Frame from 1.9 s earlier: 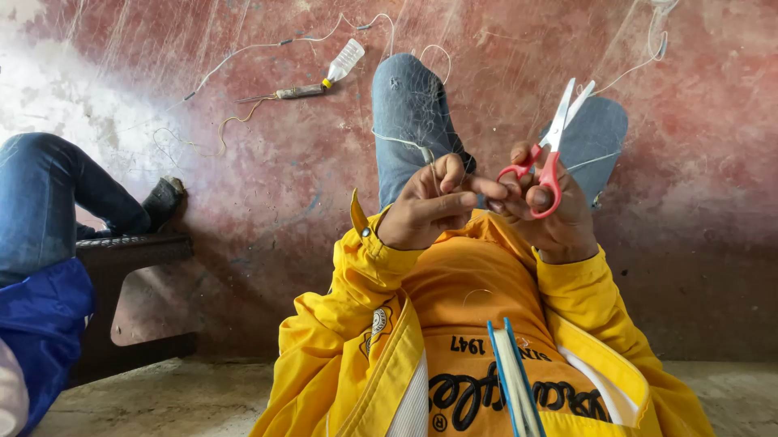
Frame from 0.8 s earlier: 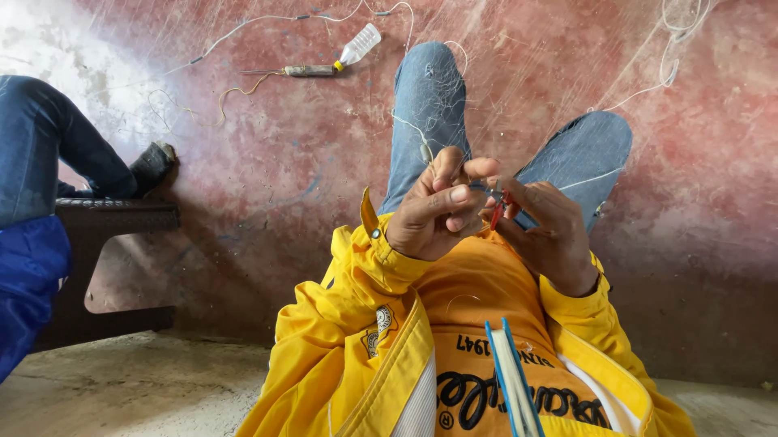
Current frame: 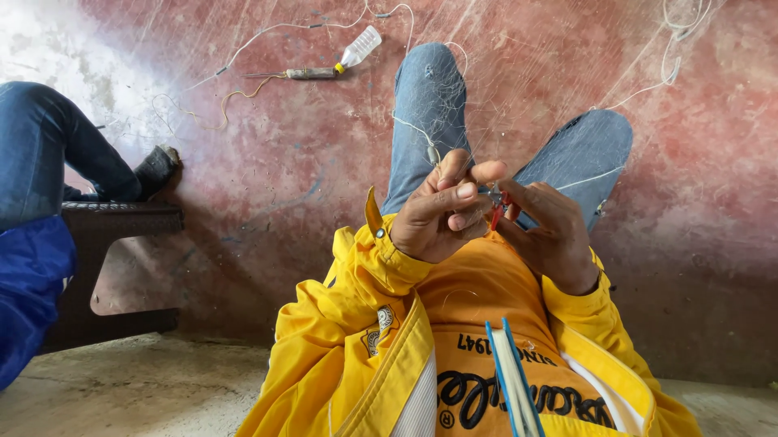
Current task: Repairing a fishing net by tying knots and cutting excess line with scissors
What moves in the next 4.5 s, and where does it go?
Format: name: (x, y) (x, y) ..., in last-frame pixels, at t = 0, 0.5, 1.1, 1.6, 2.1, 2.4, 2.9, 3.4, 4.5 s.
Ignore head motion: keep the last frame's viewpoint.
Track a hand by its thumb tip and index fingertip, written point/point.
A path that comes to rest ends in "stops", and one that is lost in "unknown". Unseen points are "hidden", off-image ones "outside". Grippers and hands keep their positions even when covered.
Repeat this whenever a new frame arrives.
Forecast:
red-handled scissors: (500, 202) (500, 199) (524, 205) (547, 188) (542, 192) (535, 195) (565, 187) (579, 199) (511, 200)
left hand: (472, 194)/(443, 187) (473, 191)/(444, 186) (474, 193)/(440, 185) (479, 198)/(445, 196) (455, 182)/(425, 182) (456, 188)/(428, 185) (470, 196)/(438, 185) (491, 207)/(454, 197) (487, 206)/(449, 195)
right hand: (488, 215)/(495, 185) (489, 211)/(501, 183) (501, 208)/(517, 176) (493, 212)/(519, 180) (488, 219)/(511, 189) (484, 221)/(502, 190) (508, 205)/(533, 175) (508, 193)/(543, 172) (507, 197)/(516, 174)

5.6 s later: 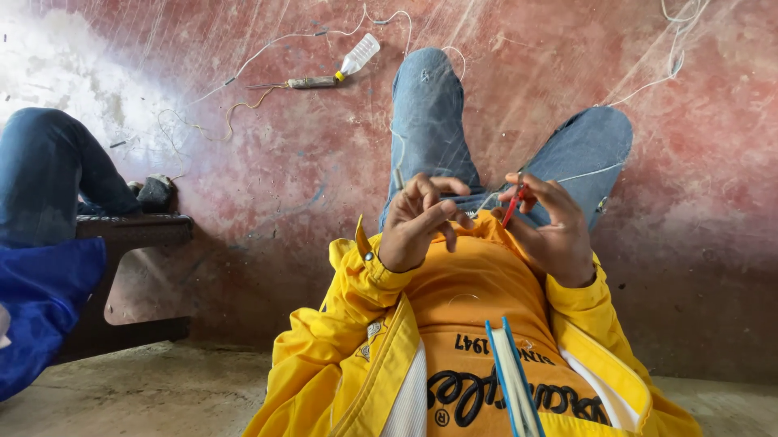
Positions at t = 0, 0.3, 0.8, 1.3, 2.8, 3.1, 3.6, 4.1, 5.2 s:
red-handled scissors: (518, 197) (500, 206) (489, 206) (496, 204) (499, 212) (496, 211) (494, 209) (495, 208) (609, 154)
left hand: (451, 204)/(427, 213) (416, 208)/(395, 220) (428, 222)/(405, 231) (438, 230)/(414, 237) (439, 230)/(419, 240) (440, 233)/(421, 239) (442, 235)/(423, 240) (441, 235)/(422, 240) (415, 191)/(407, 200)
right hand: (493, 212)/(510, 177) (489, 218)/(501, 187) (482, 210)/(484, 184) (493, 203)/(498, 181) (483, 219)/(497, 188) (486, 210)/(494, 183) (484, 210)/(493, 184) (484, 209)/(489, 188) (617, 189)/(585, 149)

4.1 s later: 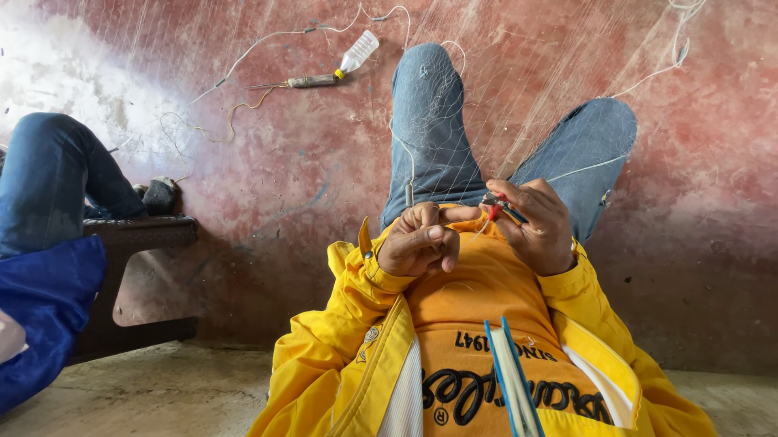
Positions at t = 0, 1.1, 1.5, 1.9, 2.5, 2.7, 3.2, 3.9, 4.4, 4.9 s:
red-handled scissors: (496, 204) (611, 147) (646, 156) (639, 170) (621, 172) (605, 176) (573, 185) (577, 193) (553, 236) (501, 243)
fine fishing net with white weighted cord: (464, 155) (478, 145) (482, 145) (488, 146) (485, 143) (480, 142) (477, 145) (475, 145) (470, 146) (468, 147)
left hand: (442, 233)/(422, 238) (415, 188)/(407, 197) (426, 182)/(420, 191) (472, 184)/(496, 179) (407, 175)/(426, 177) (415, 183)/(424, 203) (418, 181)/(416, 210) (440, 182)/(432, 210) (440, 196)/(432, 219) (440, 196)/(434, 218)
right hand: (485, 205)/(489, 185) (620, 183)/(586, 142) (663, 187)/(618, 152) (652, 201)/(608, 170) (626, 214)/(588, 168) (613, 222)/(573, 175) (580, 229)/(539, 184) (575, 234)/(548, 190) (531, 278)/(520, 230) (509, 279)/(489, 264)

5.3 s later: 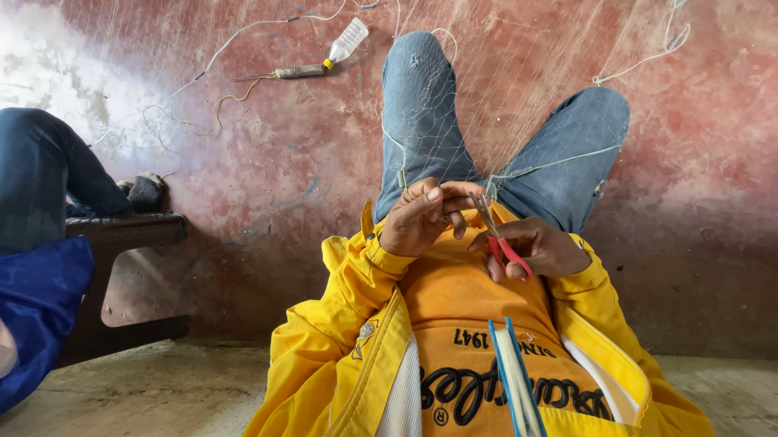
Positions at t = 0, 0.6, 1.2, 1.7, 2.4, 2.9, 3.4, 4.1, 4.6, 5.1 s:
red-handled scissors: (496, 235) (495, 230) (494, 227) (577, 171) (594, 156) (593, 168) (594, 172) (566, 184) (557, 185) (565, 179)
left hand: (438, 193)/(431, 215) (443, 192)/(432, 214) (444, 191)/(434, 213) (438, 184)/(440, 214) (457, 184)/(475, 205) (461, 177)/(481, 195) (437, 164)/(448, 163) (447, 170)/(457, 173) (440, 169)/(449, 162) (426, 183)/(431, 188)
right hand: (505, 271)/(479, 256) (503, 268)/(474, 244) (498, 267)/(480, 247) (586, 199)/(541, 165) (602, 200)/(557, 157) (598, 218)/(547, 173) (602, 222)/(549, 176) (574, 231)/(543, 184) (557, 227)/(536, 182) (565, 222)/(552, 175)

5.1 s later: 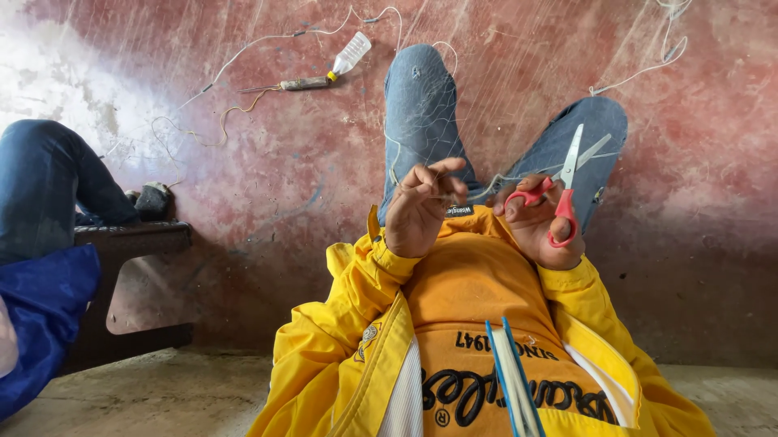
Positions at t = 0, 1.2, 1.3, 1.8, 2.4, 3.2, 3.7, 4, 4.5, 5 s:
red-handled scissors: (562, 183) (489, 223) (485, 225) (491, 204) (493, 199) (495, 197) (495, 196) (496, 196) (498, 196) (485, 212)
left hand: (427, 187)/(431, 192) (428, 202)/(429, 206) (432, 206)/(431, 210) (444, 217)/(445, 221) (450, 217)/(451, 224) (454, 217)/(456, 224) (452, 215)/(457, 223) (452, 215)/(458, 223) (454, 212)/(456, 219) (441, 204)/(443, 213)
right hand: (563, 225)/(549, 179) (475, 243)/(483, 199) (482, 236)/(483, 200) (487, 210)/(494, 180) (490, 203)/(497, 178) (496, 200)/(502, 176) (496, 201)/(500, 178) (497, 202)/(501, 179) (494, 201)/(500, 178) (480, 222)/(485, 192)

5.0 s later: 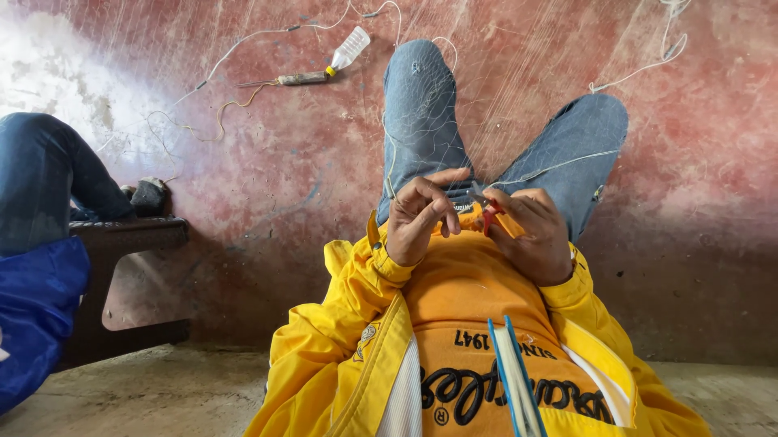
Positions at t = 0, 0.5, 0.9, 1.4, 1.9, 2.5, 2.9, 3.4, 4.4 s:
red-handled scissors: (486, 209) (492, 200) (494, 197) (499, 197) (500, 232) (492, 224) stops
right hand: (480, 219)/(487, 189) (488, 208)/(495, 181) (495, 201)/(498, 178) (492, 202)/(500, 179) (502, 271)/(473, 239) (493, 262)/(473, 230) (489, 260)/(474, 231) (490, 260)/(472, 231) (496, 264)/(475, 236)

